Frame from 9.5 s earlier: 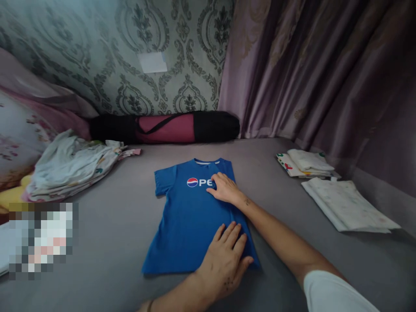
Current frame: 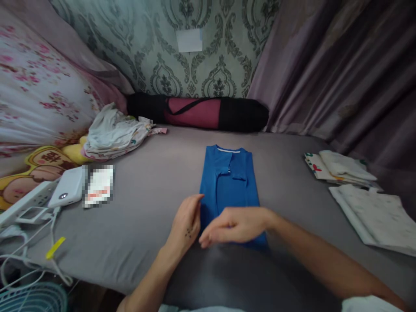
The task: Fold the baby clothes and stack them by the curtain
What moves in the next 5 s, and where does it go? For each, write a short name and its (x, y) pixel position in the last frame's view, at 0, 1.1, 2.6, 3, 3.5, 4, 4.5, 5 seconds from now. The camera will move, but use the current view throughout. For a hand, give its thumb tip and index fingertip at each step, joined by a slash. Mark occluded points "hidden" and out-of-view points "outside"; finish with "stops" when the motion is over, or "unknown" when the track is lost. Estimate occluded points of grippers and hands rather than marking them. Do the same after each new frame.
blue Pepsi T-shirt: (229, 192) (229, 192) (229, 192) (229, 192) (229, 192) (229, 192) (229, 193) (232, 182)
left hand: (200, 207)/(206, 197) (211, 217)/(214, 202) (215, 222)/(221, 209) (213, 219)/(215, 202) (219, 237)/(218, 212) (201, 242)/(209, 233) (204, 238)/(208, 235) (207, 206)/(211, 209)
right hand: (209, 233)/(198, 239) (216, 160)/(221, 152) (202, 159)/(204, 152) (231, 164)/(232, 155) (240, 219)/(242, 199) (258, 265)/(249, 240) (265, 254)/(250, 242) (264, 215)/(253, 215)

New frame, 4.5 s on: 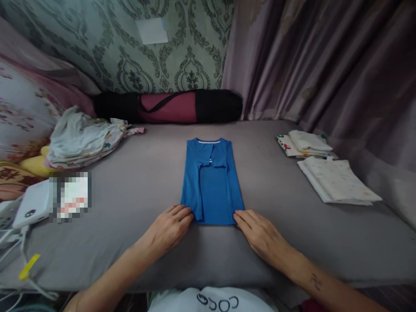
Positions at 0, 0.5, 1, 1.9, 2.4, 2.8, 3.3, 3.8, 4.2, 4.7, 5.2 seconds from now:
blue Pepsi T-shirt: (211, 180) (211, 169) (211, 164) (211, 163) (211, 163) (212, 174) stops
left hand: (189, 224)/(194, 221) (187, 194)/(193, 197) (197, 158)/(199, 159) (191, 178)/(186, 181) (190, 178)/(186, 175) (186, 192)/(189, 190) (182, 192)/(185, 191) (209, 193)/(206, 178) (206, 195)/(198, 176) (200, 189)/(199, 176) (189, 198)/(186, 182)
right hand: (245, 226)/(232, 219) (239, 193)/(232, 195) (231, 160)/(226, 160) (234, 178)/(235, 179) (234, 176)/(235, 172) (240, 188)/(236, 187) (247, 185)/(241, 183) (211, 197)/(210, 182) (224, 194)/(225, 177) (207, 200)/(201, 184) (220, 188)/(215, 171)

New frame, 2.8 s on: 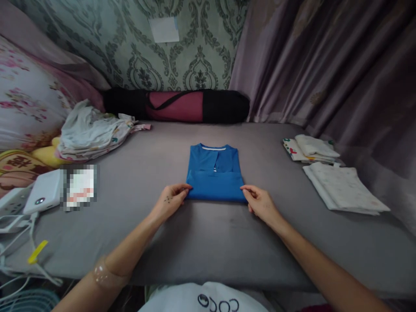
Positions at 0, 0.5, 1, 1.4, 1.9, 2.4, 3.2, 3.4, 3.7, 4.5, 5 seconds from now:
left hand: (191, 190)/(193, 188) (186, 189)/(189, 189) (212, 193)/(210, 177) (209, 195)/(202, 175) (204, 188)/(203, 175) (192, 196)/(190, 180) (184, 194)/(187, 181) (184, 195)/(184, 180) (184, 196)/(185, 183) (188, 203)/(196, 195) (189, 198)/(196, 194)
right hand: (244, 190)/(239, 188) (251, 187)/(245, 185) (214, 197)/(213, 182) (228, 194)/(229, 177) (211, 199)/(205, 183) (224, 188)/(219, 171) (198, 196)/(192, 182) (189, 196)/(183, 181) (189, 195)/(183, 182) (241, 206)/(234, 198) (247, 201)/(234, 194)

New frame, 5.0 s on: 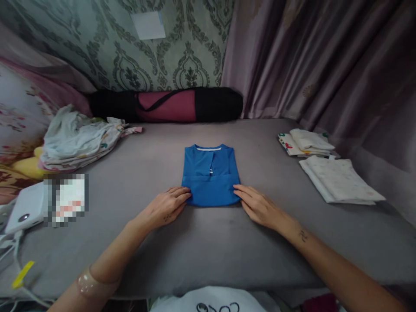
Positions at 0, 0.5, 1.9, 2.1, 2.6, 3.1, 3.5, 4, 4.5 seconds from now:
blue Pepsi T-shirt: (211, 177) (211, 177) (212, 185) (213, 189) (213, 172) stops
left hand: (185, 202)/(193, 197) (179, 200)/(196, 189) (178, 208)/(194, 197) (179, 212)/(192, 203) (193, 164)/(194, 168) (187, 162)/(187, 166) (187, 163)/(185, 165) (182, 164)/(182, 165) (204, 168)/(201, 160)
right hand: (246, 201)/(232, 194) (245, 199)/(228, 184) (248, 205)/(233, 192) (250, 207)/(236, 200) (237, 158)/(234, 164) (237, 161)/(235, 155) (237, 161)/(232, 157) (237, 161)/(235, 164) (206, 171)/(206, 162)

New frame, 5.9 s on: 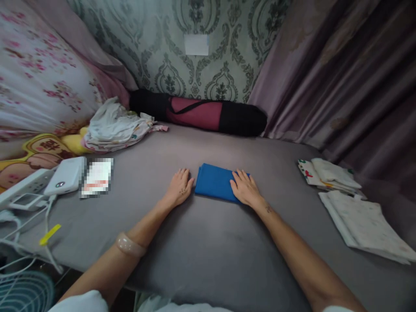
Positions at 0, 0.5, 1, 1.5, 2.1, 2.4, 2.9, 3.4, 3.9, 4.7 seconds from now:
blue Pepsi T-shirt: (222, 184) (222, 184) (222, 184) (222, 184) (222, 184) (222, 184) (222, 184) (225, 185) (233, 182) hidden
left hand: (193, 179)/(189, 171) (195, 183)/(190, 174) (191, 183)/(190, 175) (191, 182)/(192, 174) (216, 180)/(212, 172) (210, 177)/(208, 171) (207, 177)/(195, 180) (213, 177)/(205, 167) (219, 175)/(216, 165) (214, 171)/(212, 164)
right hand: (231, 179)/(233, 170) (212, 180)/(214, 170) (195, 180)/(198, 169) (220, 175)/(222, 166) (239, 182)/(243, 173) (238, 183)/(243, 174) (223, 187)/(227, 174) (219, 191)/(222, 178) (223, 192)/(227, 165) unknown

